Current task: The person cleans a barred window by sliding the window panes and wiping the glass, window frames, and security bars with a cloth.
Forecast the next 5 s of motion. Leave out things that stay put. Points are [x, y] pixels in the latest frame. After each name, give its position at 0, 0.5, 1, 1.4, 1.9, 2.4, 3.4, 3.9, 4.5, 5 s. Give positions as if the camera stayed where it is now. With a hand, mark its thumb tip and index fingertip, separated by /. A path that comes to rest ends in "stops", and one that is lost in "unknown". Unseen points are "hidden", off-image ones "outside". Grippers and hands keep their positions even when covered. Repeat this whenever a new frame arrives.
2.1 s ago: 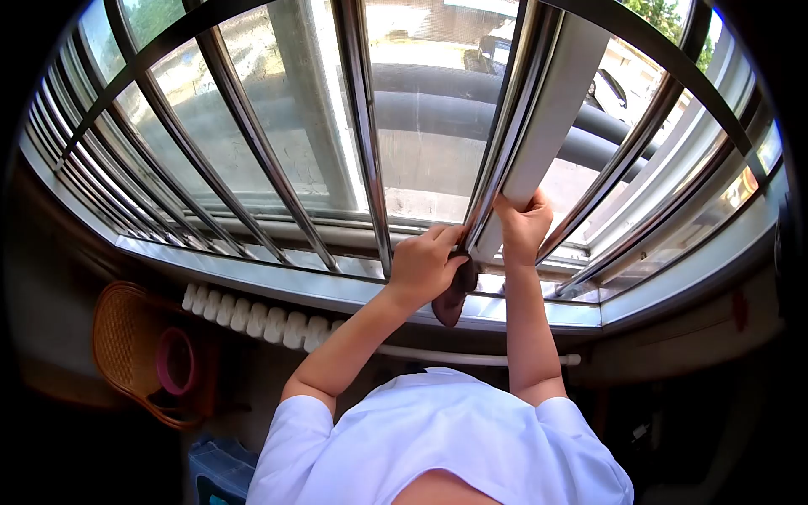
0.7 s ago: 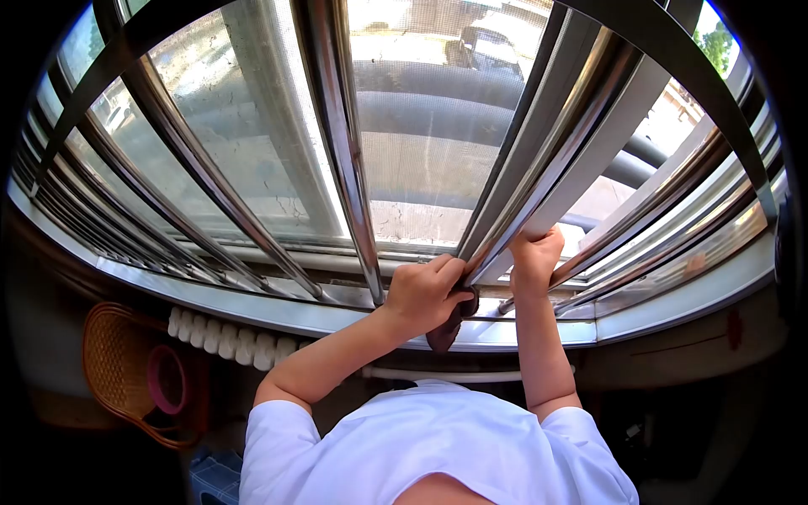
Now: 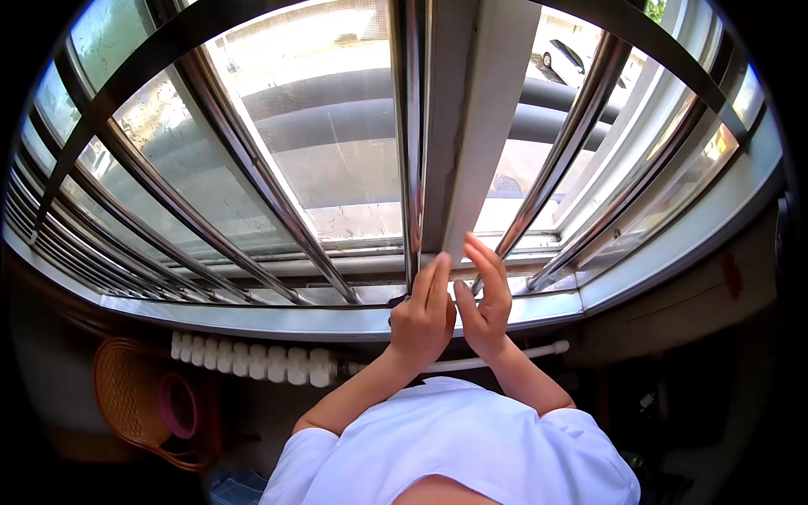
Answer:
dark brown cloth: [398, 303] [472, 316] [524, 323] [566, 204] [463, 224] [491, 175] [470, 214] [468, 186] [466, 233] [462, 180]
white-framed sliding window screen: [360, 133] [472, 143] [481, 161] [483, 160] [467, 153] [473, 149] [479, 149] [475, 134] [474, 131] [489, 123]
left hand: [446, 289]/[447, 261] [482, 263]/[497, 231] [543, 317]/[545, 287] [556, 292]/[520, 236] [547, 283]/[515, 230] [550, 281]/[515, 230] [558, 280]/[539, 227] [559, 281]/[547, 225] [557, 278]/[541, 224] [557, 290]/[572, 276]
right hand: [462, 281]/[470, 248] [537, 272]/[537, 253] [525, 330]/[532, 293] [567, 202]/[568, 178] [465, 217]/[453, 210] [499, 177]/[481, 166] [487, 198]/[470, 196] [476, 178]/[458, 173] [475, 220]/[452, 221] [458, 176]/[446, 174]

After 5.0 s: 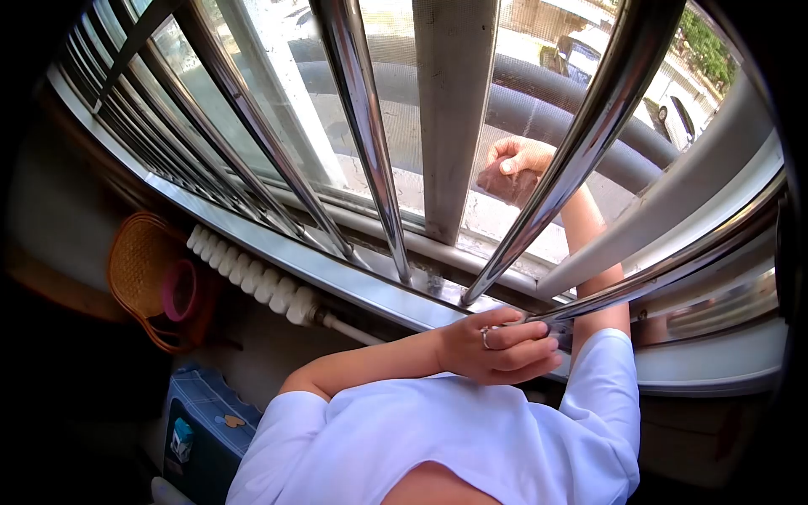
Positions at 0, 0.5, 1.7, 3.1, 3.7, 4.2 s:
dark brown cloth: [505, 182] [491, 185] [498, 122] [434, 221] [512, 119] [457, 140]
left hand: [536, 346]/[557, 340] [509, 289]/[486, 253] [497, 297]/[476, 269] [506, 282]/[513, 254] [500, 280]/[518, 260] [499, 279]/[515, 264]
right hand: [500, 175]/[491, 170] [471, 194]/[460, 174] [453, 156]/[481, 170] [433, 206]/[408, 195] [496, 121]/[467, 97] [468, 164]/[431, 114]

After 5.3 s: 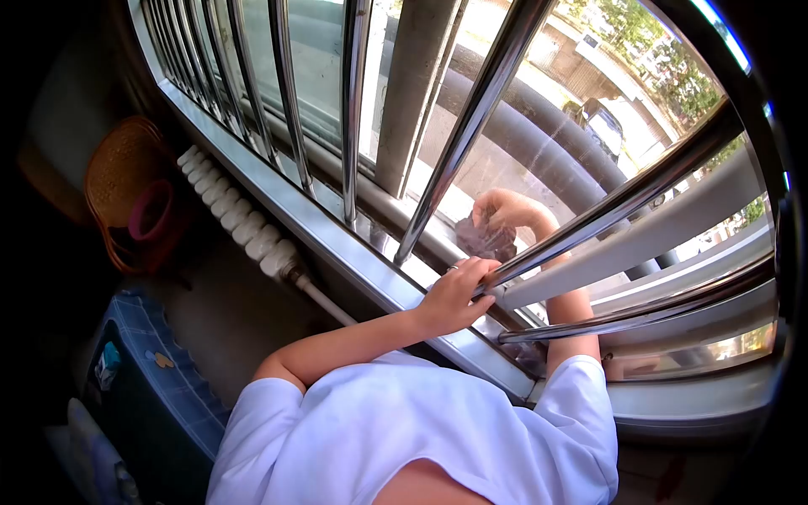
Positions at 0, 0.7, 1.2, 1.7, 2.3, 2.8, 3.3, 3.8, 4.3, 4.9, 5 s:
dark brown cloth: [485, 239] [469, 198] [483, 165] [444, 162] [451, 136] [475, 124] [496, 105] [437, 191] [572, 63] [477, 177] [542, 57]
white-framed sliding window screen: [511, 139] [513, 129] [535, 119] [546, 128] [531, 113] [535, 122] [538, 120] [535, 123] [526, 144] [540, 112] [527, 137]
left hand: [492, 297]/[497, 266] [513, 301]/[531, 253] [511, 313]/[563, 300] [506, 313]/[560, 299] [512, 233]/[566, 288] [518, 232]/[574, 287] [538, 250]/[569, 294] [539, 264]/[569, 298] [539, 263]/[568, 292] stops
right hand: [492, 230]/[477, 223] [486, 182]/[477, 167] [500, 154]/[492, 138] [453, 168]/[442, 131] [475, 160]/[470, 139] [490, 155]/[478, 133] [520, 111]/[501, 86] [427, 187]/[413, 177] [584, 117]/[574, 81] [504, 166]/[489, 162] [583, 121]/[579, 113]

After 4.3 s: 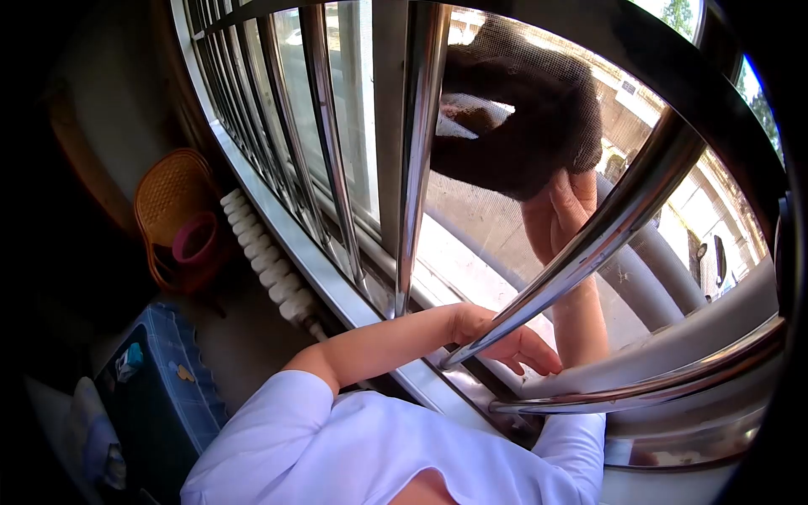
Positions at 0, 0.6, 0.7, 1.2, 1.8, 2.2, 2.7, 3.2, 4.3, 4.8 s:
dark brown cloth: [528, 114] [454, 245] [503, 114] [475, 279] [478, 268] [609, 176] [543, 126] [603, 209] [583, 173] [530, 169]
white-framed sliding window screen: [511, 208] [520, 169] [504, 198] [499, 185] [506, 181] [502, 175] [496, 175] hidden [519, 135] [519, 135]
left hand: [506, 335]/[557, 364] [506, 335]/[556, 366] [506, 333]/[557, 364] [510, 337]/[558, 360] [512, 344]/[557, 362] [509, 346]/[558, 361] [507, 353]/[557, 365] unknown
right hand: [546, 174]/[534, 134] [483, 233]/[467, 230] [555, 178]/[546, 169] [486, 245]/[474, 244] [495, 235]/[490, 224] [577, 184]/[556, 174] [577, 157]/[567, 133] [585, 187]/[570, 167] [611, 159]/[605, 146] [562, 139]/[547, 113]

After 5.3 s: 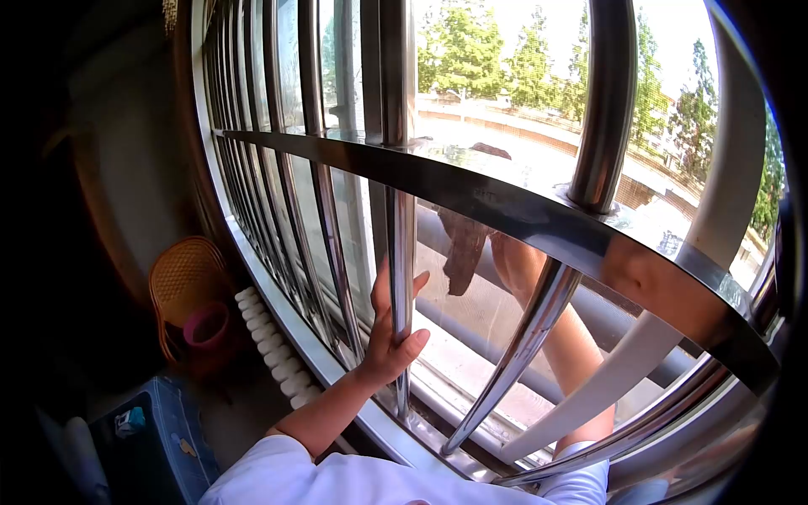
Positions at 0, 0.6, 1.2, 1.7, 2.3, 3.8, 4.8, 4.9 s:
dark brown cloth: [467, 234] [421, 258] [552, 130] [469, 319] [569, 367] [304, 265] [308, 248] [330, 260]
left hand: [425, 332]/[419, 276] [421, 334]/[432, 319] [423, 329]/[410, 318] [423, 329]/[413, 317] [423, 333]/[400, 305] [300, 276]/[299, 264] [312, 249]/[300, 230] [329, 262]/[329, 247]
right hand: [487, 214]/[463, 193] [417, 249]/[401, 244] [556, 227]/[547, 208] [491, 310]/[476, 298] [596, 351]/[587, 354] [305, 343]/[307, 317] [318, 374]/[299, 367] [312, 366]/[294, 360]

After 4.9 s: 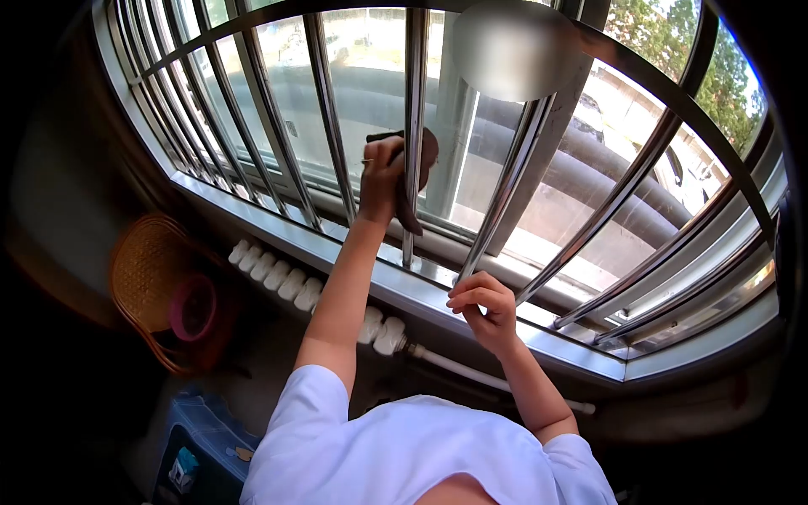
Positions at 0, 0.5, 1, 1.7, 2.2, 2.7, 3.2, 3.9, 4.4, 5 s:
dark brown cloth: [414, 167] [377, 211] [457, 176] [420, 186] [415, 184] [438, 112] [340, 99] [348, 45] [267, 163] [271, 120]
left hand: [407, 171]/[413, 151] [381, 241]/[381, 221] [362, 197]/[385, 182] [369, 194]/[393, 186] [363, 196]/[387, 188] [352, 224]/[362, 208] [289, 157]/[294, 147] [268, 158]/[269, 150] [258, 177]/[260, 154] [280, 132]/[264, 116]
right hand: [465, 301]/[450, 306] [414, 259]/[427, 230] [443, 182]/[487, 170] [426, 204]/[431, 182] [428, 209]/[414, 185] [445, 141]/[436, 113] [361, 125]/[338, 82] [350, 75]/[343, 53] [275, 195]/[266, 170] [279, 158]/[262, 148]

